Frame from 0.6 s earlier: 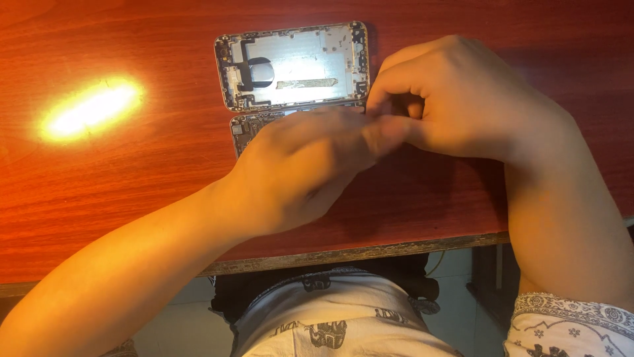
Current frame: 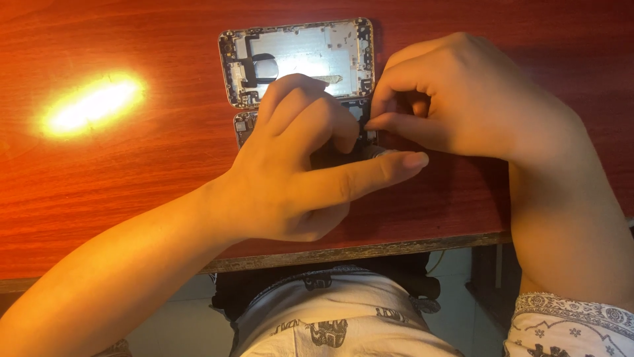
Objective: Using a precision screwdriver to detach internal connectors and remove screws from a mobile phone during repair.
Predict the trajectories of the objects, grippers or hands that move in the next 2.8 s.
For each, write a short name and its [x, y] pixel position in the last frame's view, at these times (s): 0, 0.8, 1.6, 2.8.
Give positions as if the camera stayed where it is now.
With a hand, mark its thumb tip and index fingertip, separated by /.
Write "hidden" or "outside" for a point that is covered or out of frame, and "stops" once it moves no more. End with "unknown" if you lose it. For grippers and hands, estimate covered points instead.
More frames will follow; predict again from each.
silver precision screwdriver: [371, 152] hidden [366, 133] [358, 121]
left hand: [337, 136]/[412, 159] [375, 155]/[410, 150] [364, 146]/[376, 105] [352, 140]/[366, 83]
right hand: [373, 120]/[391, 130] [394, 125]/[386, 128] [373, 119]/[403, 126] [377, 119]/[384, 131]

